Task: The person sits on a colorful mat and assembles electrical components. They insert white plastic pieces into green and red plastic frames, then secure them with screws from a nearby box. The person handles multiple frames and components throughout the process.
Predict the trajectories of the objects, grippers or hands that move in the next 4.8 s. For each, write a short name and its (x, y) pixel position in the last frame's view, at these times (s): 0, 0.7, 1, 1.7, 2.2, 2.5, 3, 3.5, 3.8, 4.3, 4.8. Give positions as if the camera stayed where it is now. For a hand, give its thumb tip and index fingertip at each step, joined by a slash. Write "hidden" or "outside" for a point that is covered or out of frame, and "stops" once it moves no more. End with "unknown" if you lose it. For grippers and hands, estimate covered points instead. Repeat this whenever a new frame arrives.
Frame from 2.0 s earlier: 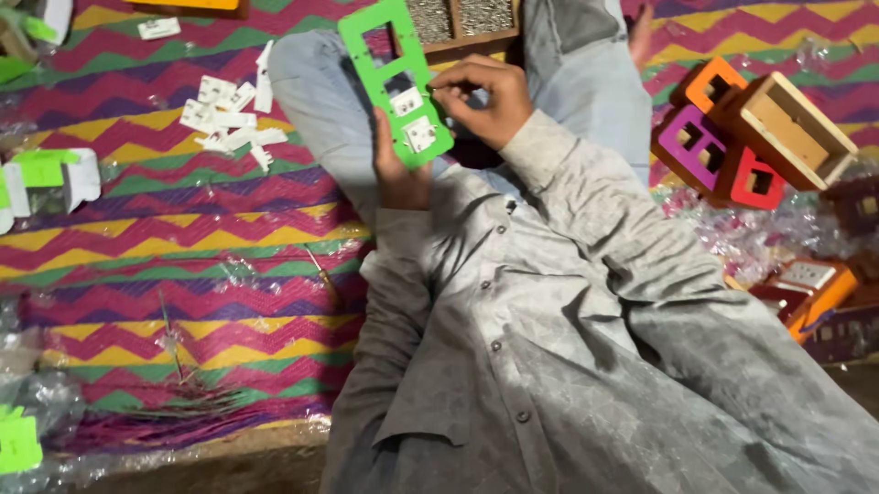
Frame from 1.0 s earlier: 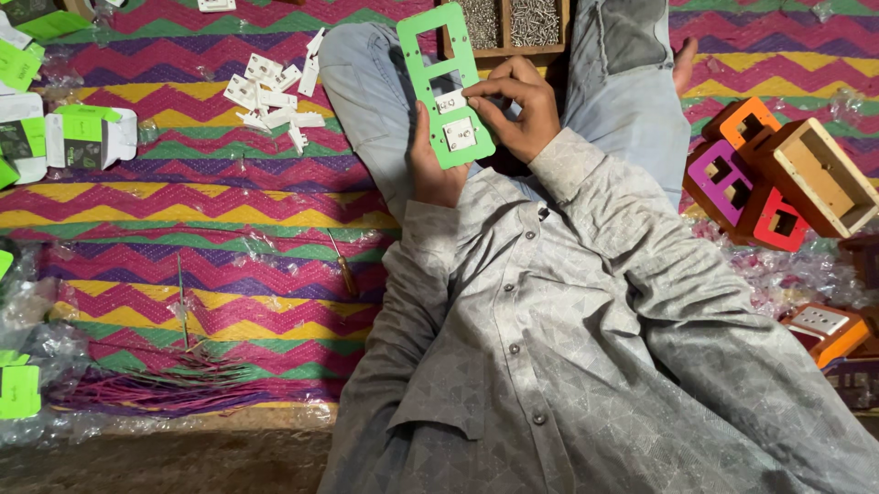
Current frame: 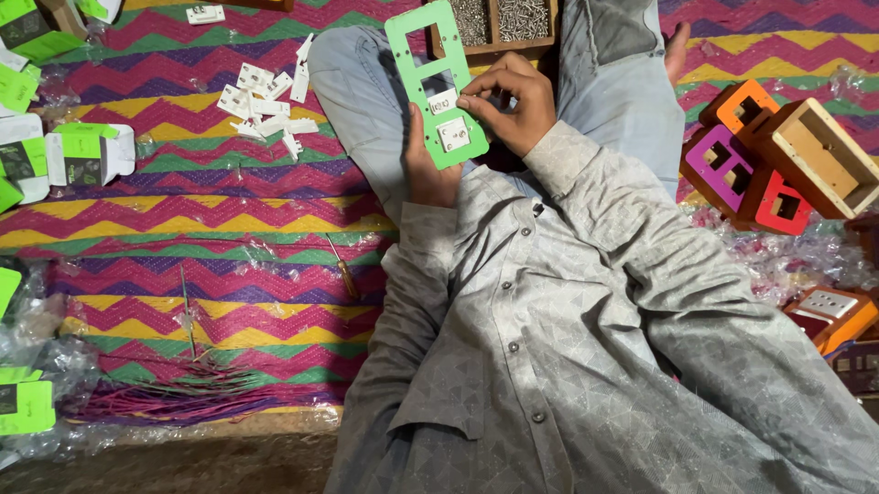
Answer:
green switchboard faceplate: (437, 85) (440, 85) (437, 84) (423, 84) (421, 83) (424, 84) (459, 77) (451, 102) (456, 107) (457, 117) (463, 117)
left hand: (408, 111)/(445, 95) (460, 133)/(422, 98) (408, 113)/(443, 93) (394, 110)/(434, 86) (393, 108)/(438, 86) (395, 113)/(431, 87) (415, 115)/(443, 80) (448, 109)/(453, 94) (462, 114)/(463, 100) (463, 123)/(461, 110) (470, 119)/(469, 109)
right hand: (464, 103)/(469, 92) (465, 100)/(478, 95) (458, 112)/(465, 77) (463, 121)/(458, 107) (465, 119)/(465, 97) (463, 115)/(459, 102) (470, 103)/(470, 83) (465, 117)/(458, 89) (492, 34)/(491, 26) (517, 17)/(516, 18) outside

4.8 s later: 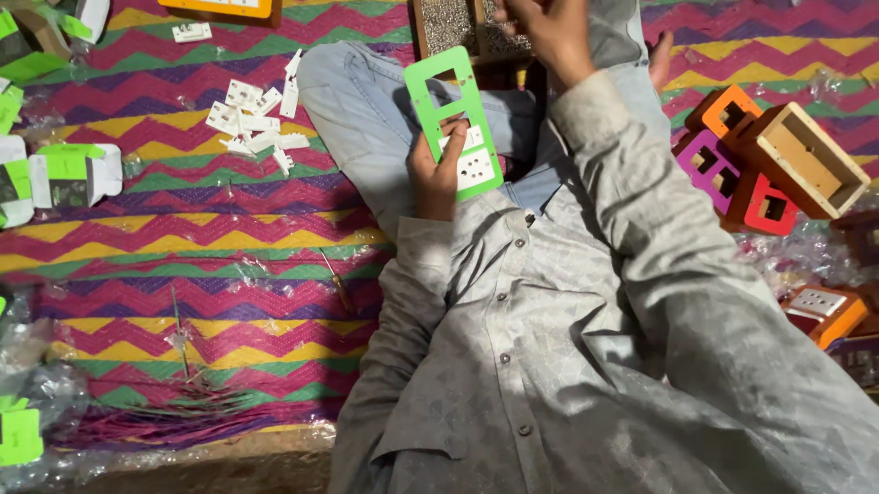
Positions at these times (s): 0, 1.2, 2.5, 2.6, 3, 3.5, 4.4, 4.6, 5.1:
green switchboard faceplate: (453, 125) (455, 120) (431, 110) (434, 104) (444, 110) (450, 158) (410, 131) (423, 129) (430, 126)
left hand: (460, 127)/(459, 118) (465, 125)/(462, 114) (449, 132)/(387, 112) (459, 148)/(385, 132) (478, 164)/(457, 108) (457, 182)/(466, 140) (379, 140)/(430, 113) (395, 136)/(433, 111) (403, 132)/(442, 106)
right hand: outside (494, 134)/(486, 127) (483, 126)/(483, 121) (487, 119)/(486, 114) (498, 107)/(492, 104) (490, 122)/(482, 132) (444, 34)/(450, 35) (449, 26)/(451, 28) (460, 43)/(458, 33)

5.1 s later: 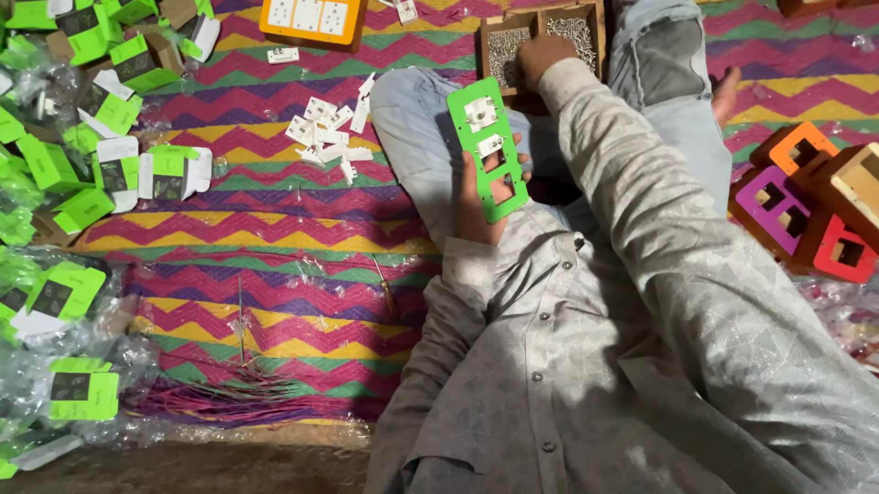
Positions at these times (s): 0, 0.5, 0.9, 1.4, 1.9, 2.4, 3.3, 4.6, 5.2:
left hand: (462, 154)/(500, 131) (469, 152)/(504, 128) (469, 151)/(504, 128) (467, 151)/(503, 127) (460, 148)/(501, 124) (448, 144)/(492, 121) (448, 149)/(483, 121) (441, 150)/(485, 122) (440, 148)/(486, 122)
right hand: (523, 74)/(521, 65) (531, 59)/(533, 55) (528, 56)/(529, 52) (528, 68)/(527, 55) (526, 48)/(528, 42) (507, 133)/(505, 121) (502, 162)/(510, 142) (508, 163)/(509, 128) (507, 162)/(509, 140)

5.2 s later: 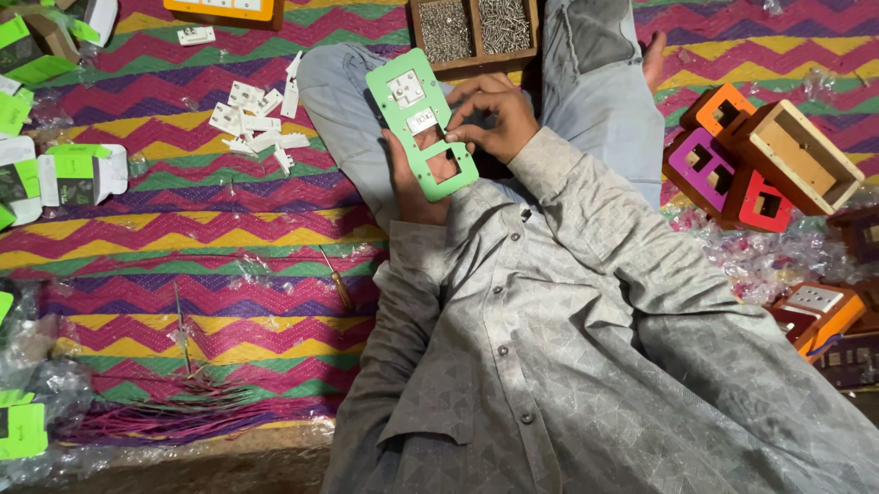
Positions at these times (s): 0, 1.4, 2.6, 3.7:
green switchboard faceplate: (422, 125) (444, 109) (474, 95) (464, 105)
white switch module: (283, 159) (283, 159) (288, 161) (352, 152)
left hand: (380, 131)/(426, 102) (434, 133)/(430, 119) (298, 161)/(276, 148) (357, 167)/(333, 152)
right hand: (450, 142)/(450, 119) (485, 104)/(467, 77) (509, 85)/(494, 62) (495, 93)/(481, 75)

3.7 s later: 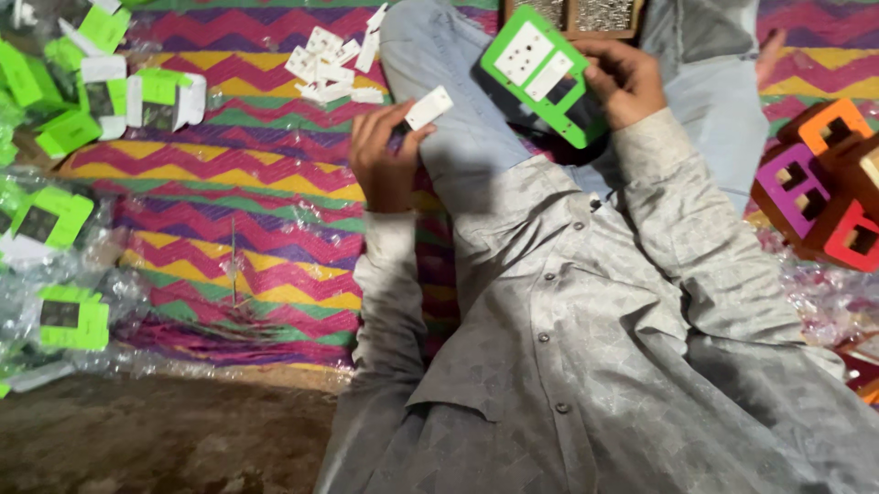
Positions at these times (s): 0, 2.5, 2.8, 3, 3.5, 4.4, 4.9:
green switchboard faceplate: (547, 77) (512, 119) stops
white switch module: (429, 108) (523, 128) stops
left hand: (428, 126)/(407, 107) (522, 122)/(527, 106) (526, 123)/(527, 112) (527, 120)/(526, 111) (524, 114)/(521, 101) (532, 120)/(529, 110) (534, 123)/(529, 113)

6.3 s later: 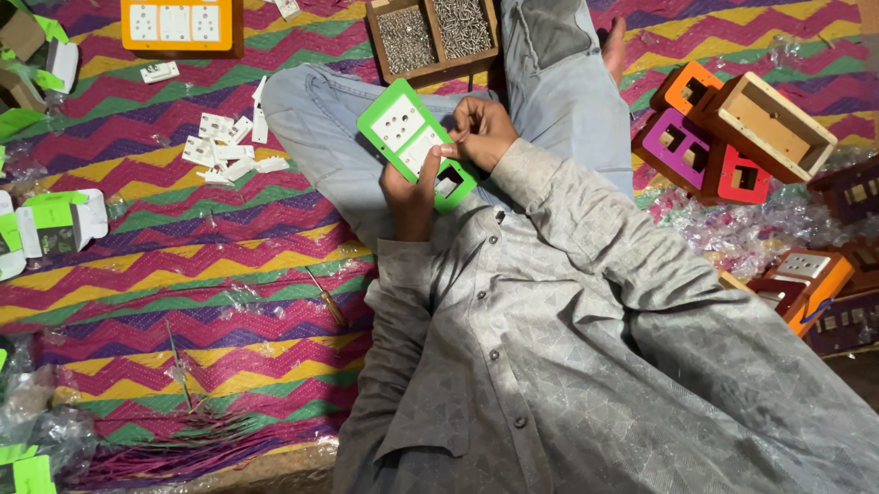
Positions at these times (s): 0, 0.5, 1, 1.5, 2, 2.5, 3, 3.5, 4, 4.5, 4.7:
green switchboard faceplate: (416, 145) (395, 135) (435, 119) (451, 136) (370, 140) (375, 148) (383, 142) (408, 125) stops
white switch module: (426, 154) (406, 136) (451, 118) (455, 138) (373, 139) (378, 147) (383, 139) (407, 120) stops
left hand: (434, 152)/(429, 144) (413, 148)/(396, 127) (475, 153)/(429, 119) (475, 159)/(443, 118) (352, 151)/(378, 121) (347, 164)/(386, 128) (350, 151)/(390, 119) (376, 131)/(414, 109) stops
right hand: (440, 147)/(460, 130) (445, 124)/(442, 135) (500, 57)/(482, 89) (481, 73)/(479, 111) (417, 36)/(422, 46) (416, 50)/(426, 43) (416, 18)/(419, 13) (441, 108)/(437, 95) (433, 115)/(428, 103) stops

